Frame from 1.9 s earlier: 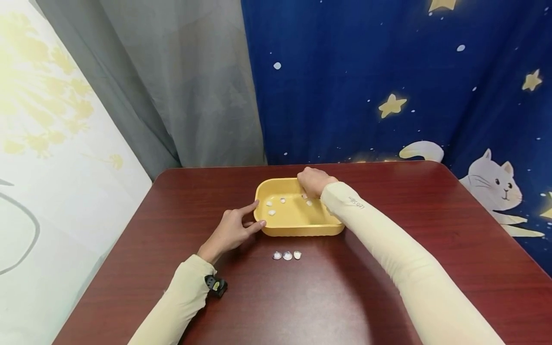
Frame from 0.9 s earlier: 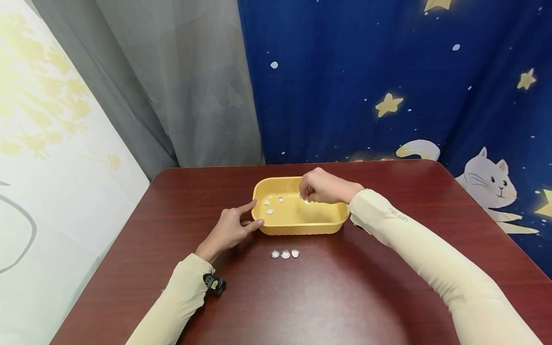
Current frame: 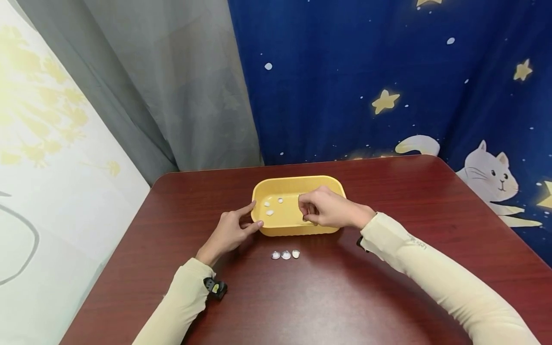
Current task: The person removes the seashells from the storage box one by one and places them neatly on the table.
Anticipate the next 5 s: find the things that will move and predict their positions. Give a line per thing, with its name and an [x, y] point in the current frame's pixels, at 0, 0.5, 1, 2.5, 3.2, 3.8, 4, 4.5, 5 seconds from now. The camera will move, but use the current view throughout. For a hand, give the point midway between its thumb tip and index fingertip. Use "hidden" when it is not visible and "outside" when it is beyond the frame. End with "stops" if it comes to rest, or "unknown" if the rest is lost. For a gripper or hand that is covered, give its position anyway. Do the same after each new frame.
small purple-gray seashell: [304, 219] [306, 229] [308, 238] hidden [304, 253] stops
right hand: [301, 218] [298, 228] [302, 236] [297, 250] [301, 249] [302, 225] [301, 205] [297, 192] [299, 193]

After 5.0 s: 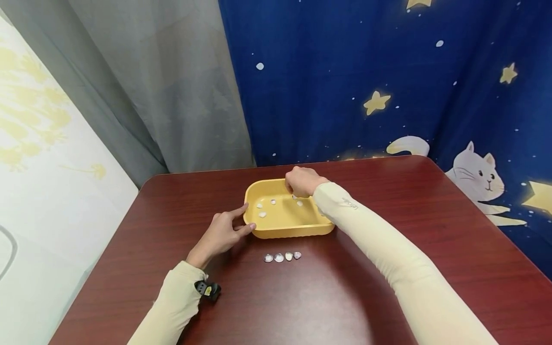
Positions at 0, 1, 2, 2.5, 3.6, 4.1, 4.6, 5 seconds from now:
small white seashell: [295, 196] hidden [288, 192] [289, 199] [305, 231] [307, 247] [307, 252] [307, 254]
right hand: [292, 194] [289, 199] [283, 193] [284, 200] [301, 230] [303, 246] [305, 251] [307, 251]

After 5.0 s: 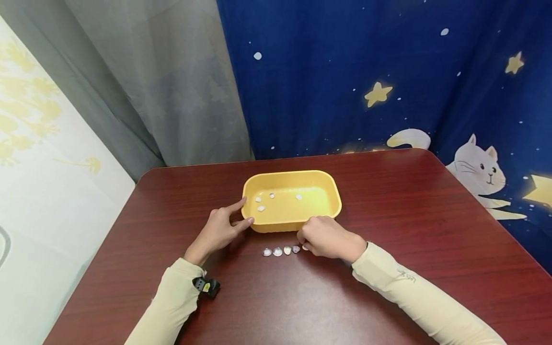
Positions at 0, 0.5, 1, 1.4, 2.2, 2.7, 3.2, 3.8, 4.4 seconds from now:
right hand: [305, 246] [305, 247] [305, 249] [307, 246] [308, 236] [305, 222] [296, 199] [294, 192] [294, 191]

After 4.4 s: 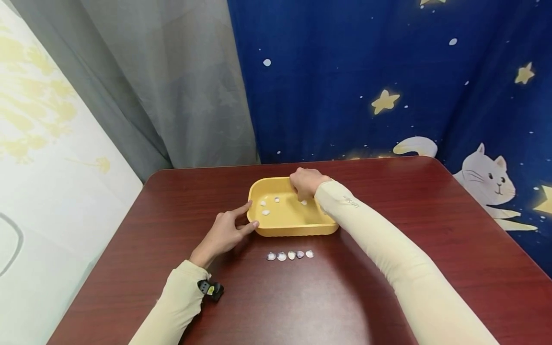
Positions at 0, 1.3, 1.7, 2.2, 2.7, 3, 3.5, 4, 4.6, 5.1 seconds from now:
small cream seashell: [304, 202] [303, 200] [299, 199] [295, 198] [295, 205] [295, 212] [283, 238] [274, 255] [273, 262] [272, 266]
right hand: [299, 195] [298, 194] [294, 196] [291, 197] [291, 203] [291, 210] [277, 235] [268, 255] [269, 260] [268, 264]

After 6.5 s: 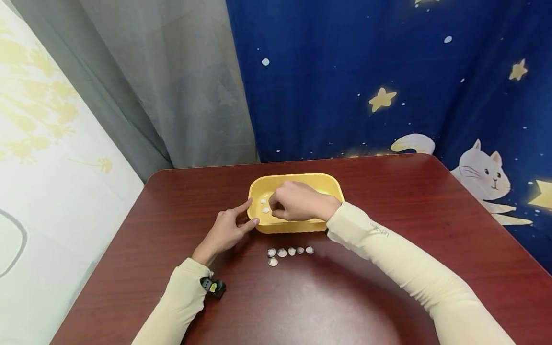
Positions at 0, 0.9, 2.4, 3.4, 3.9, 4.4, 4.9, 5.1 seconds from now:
small white seashell with dark edge: [277, 196] [277, 196] [278, 189] [287, 219] [286, 238] [284, 251] [283, 258] [284, 258]
right hand: [270, 215] [272, 197] [276, 191] [281, 219] [281, 237] [279, 250] [276, 257] [277, 258]

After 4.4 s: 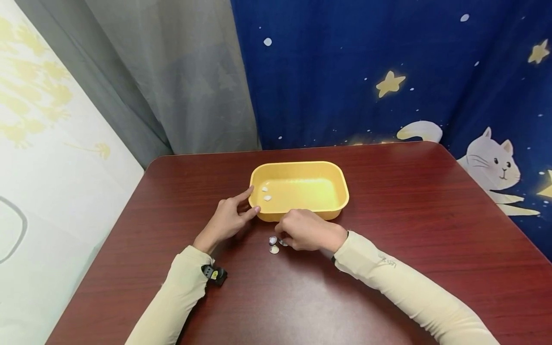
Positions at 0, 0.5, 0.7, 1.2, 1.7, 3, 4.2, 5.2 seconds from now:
right hand: [281, 242] [278, 249] [278, 250] [278, 250] [277, 246] [274, 205] [264, 196] [265, 195]

